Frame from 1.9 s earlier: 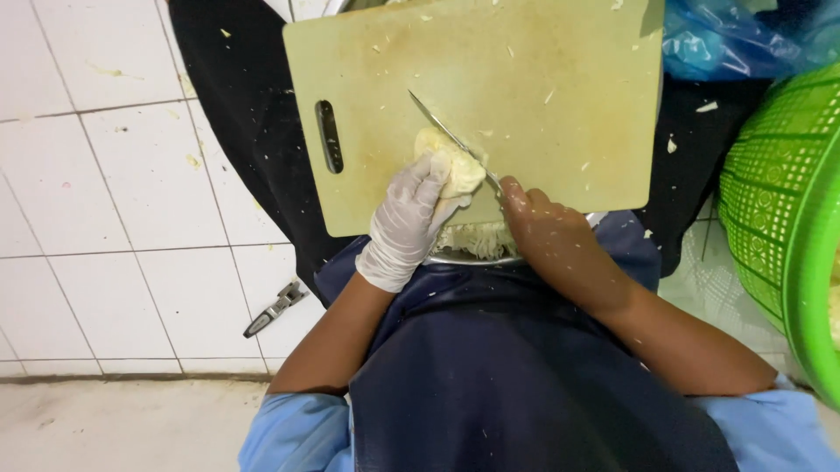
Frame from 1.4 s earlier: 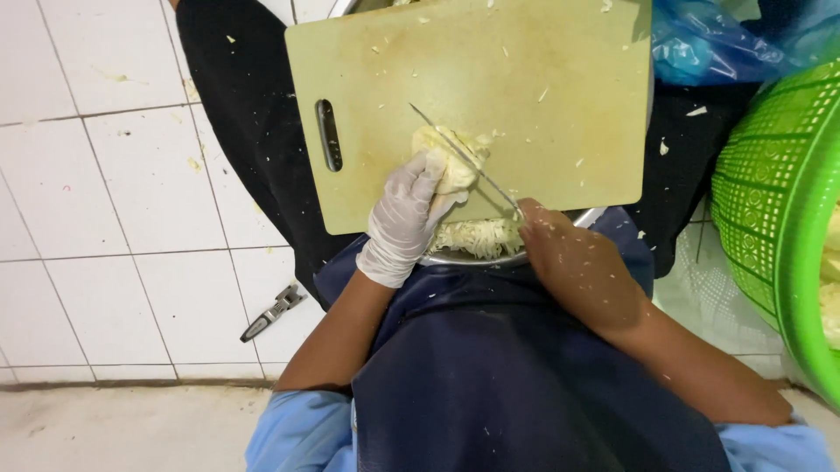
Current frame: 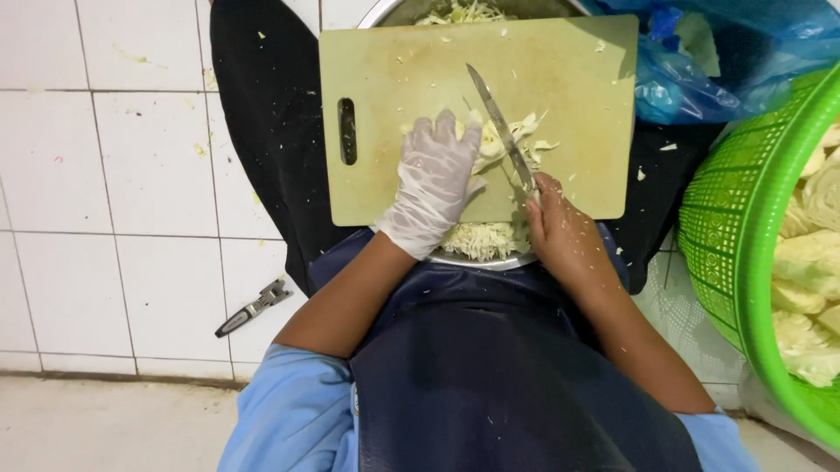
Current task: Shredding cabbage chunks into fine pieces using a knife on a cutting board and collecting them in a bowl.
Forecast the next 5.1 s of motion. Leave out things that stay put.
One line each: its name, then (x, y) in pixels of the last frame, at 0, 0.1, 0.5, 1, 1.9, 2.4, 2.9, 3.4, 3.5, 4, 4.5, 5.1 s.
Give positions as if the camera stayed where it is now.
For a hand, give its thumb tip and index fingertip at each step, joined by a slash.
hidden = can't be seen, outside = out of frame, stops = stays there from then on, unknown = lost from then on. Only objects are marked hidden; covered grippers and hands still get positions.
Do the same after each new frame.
kitchen knife: (507, 138) (508, 144) (504, 150) (483, 136) (479, 142) (474, 141) (475, 146) (478, 136) (480, 136) (467, 143) (473, 155) (460, 141)
pale cabbage chunk: (462, 142) (465, 146) (457, 151) (455, 147) (451, 152) (448, 152) stops
left hand: (475, 189)/(471, 129) (489, 187)/(462, 104) (469, 178)/(441, 129) (474, 175)/(435, 133) (472, 177)/(431, 134) (468, 176)/(430, 135) (469, 178)/(429, 137) (469, 179)/(430, 138) (470, 178)/(430, 137) stops
right hand: (528, 206)/(537, 179) (527, 208)/(536, 180) (528, 210)/(535, 182) (502, 190)/(510, 166) (503, 204)/(507, 175) (496, 202)/(506, 175) (499, 207)/(508, 180) (496, 198)/(505, 172) (506, 204)/(513, 177) (486, 194)/(491, 169) (500, 217)/(505, 190) (484, 199)/(490, 173)

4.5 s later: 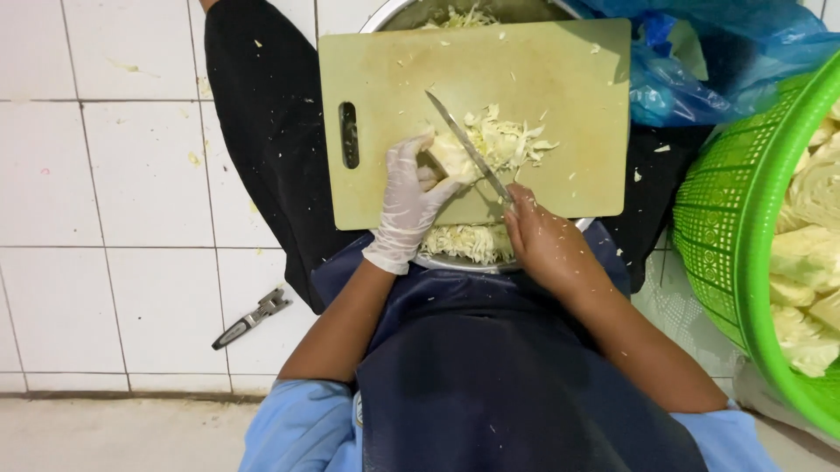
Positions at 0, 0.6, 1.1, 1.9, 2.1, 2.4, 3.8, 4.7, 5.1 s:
kitchen knife: (478, 157) (463, 144) (482, 146) (487, 173) (487, 171) (487, 169) (515, 175) (495, 158) (501, 224)
pale cabbage chunk: (450, 156) (449, 154) (449, 153) (444, 167) (440, 166) (445, 161) (446, 160) (408, 127) (441, 110)
pile of cabbage shreds: (505, 142) (505, 142) (505, 142) (505, 142) (505, 142) (505, 142) (505, 142) (478, 181) (479, 242)
left hand: (466, 179)/(430, 136) (472, 177)/(433, 134) (463, 172)/(423, 141) (475, 184)/(436, 138) (472, 183)/(437, 150) (476, 196)/(445, 147) (464, 165)/(454, 155) (437, 145)/(401, 114) (459, 135)/(434, 88)
right hand: (506, 219)/(509, 191) (488, 201)/(492, 175) (503, 215)/(509, 184) (519, 239)/(522, 209) (516, 234)/(520, 203) (516, 230)/(520, 202) (541, 236)/(540, 206) (555, 187)/(547, 169) (554, 232)/(552, 231)

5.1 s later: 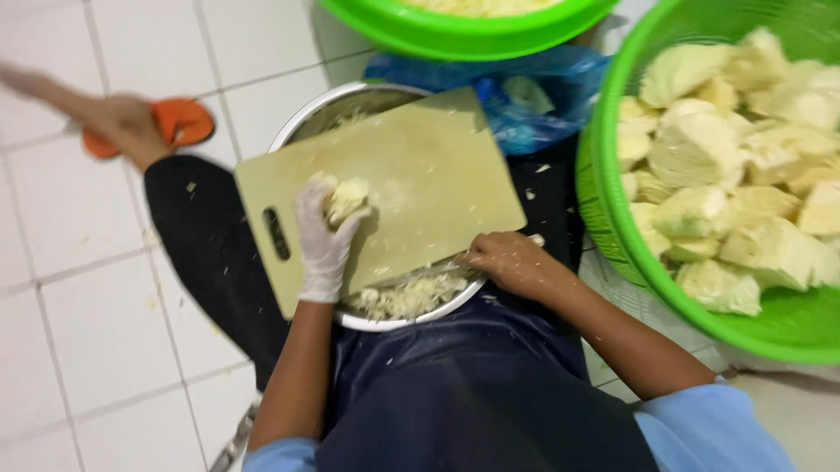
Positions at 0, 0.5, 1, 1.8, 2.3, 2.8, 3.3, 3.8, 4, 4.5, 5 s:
kitchen knife: (428, 273) (439, 259) (453, 277) (464, 267) (461, 210) (419, 217) (397, 211) (407, 210) (400, 208) (392, 206) (390, 209)
pale cabbage chunk: (343, 198) (345, 184) (339, 179) (360, 186) (372, 202) (380, 214) (377, 216) (383, 218) (382, 218) stops
pale green cutting board: (381, 199) (382, 193) (371, 187) (369, 180) (378, 192) stops
left hand: (365, 212)/(330, 184) (366, 201)/(333, 169) (359, 189)/(327, 169) (379, 200)/(352, 174) (387, 223)/(369, 195) (409, 234)/(364, 194) (407, 232)/(366, 205) (403, 235)/(368, 202) (403, 237)/(368, 208) (401, 237)/(364, 210) (400, 243)/(366, 217)
right hand: (473, 264)/(472, 265) (491, 256)/(487, 256) (494, 285)/(462, 273) (501, 275)/(477, 264) (507, 246)/(503, 225) (458, 259)/(453, 235) (430, 253)/(429, 227) (441, 252)/(442, 229) (430, 250)/(427, 222) (423, 245)/(420, 219) (426, 255)/(422, 228)

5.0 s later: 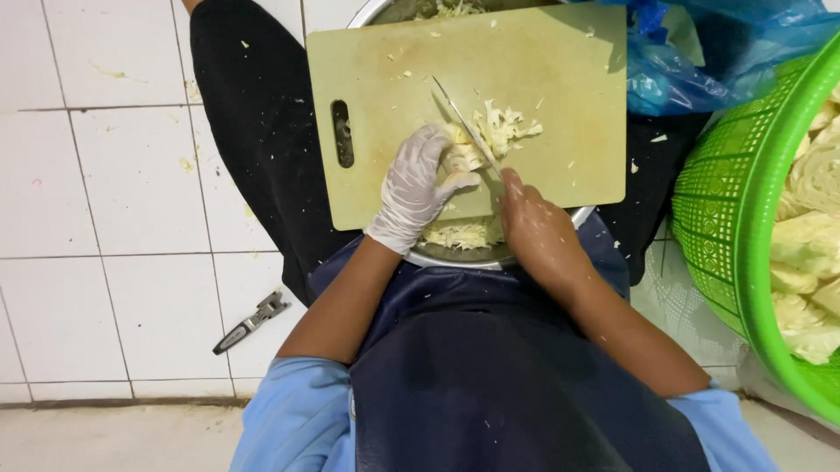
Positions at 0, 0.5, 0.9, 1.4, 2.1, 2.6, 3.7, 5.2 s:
kitchen knife: (478, 139) (473, 144) (479, 127) (463, 135) (466, 147) (464, 143) (462, 153) (507, 213)
pale cabbage chunk: (459, 151) (455, 148) (454, 146) (451, 148) (429, 155) (430, 150) (430, 154) (421, 175)
pile of cabbage shreds: (505, 128) (505, 128) (505, 128) (505, 128) (505, 128) (505, 128) (505, 128) (472, 228)
left hand: (478, 182)/(449, 141) (469, 180)/(446, 142) (471, 180)/(447, 142) (476, 176)/(450, 140) (461, 184)/(430, 160) (460, 178)/(425, 152) (464, 185)/(429, 150) (430, 184)/(408, 153)
right hand: (502, 205)/(506, 172) (499, 204)/(507, 175) (503, 194)/(512, 166) (491, 197)/(495, 167) (490, 209)/(502, 184) (485, 204)/(496, 175) (487, 209)/(494, 181) (559, 227)/(559, 225)

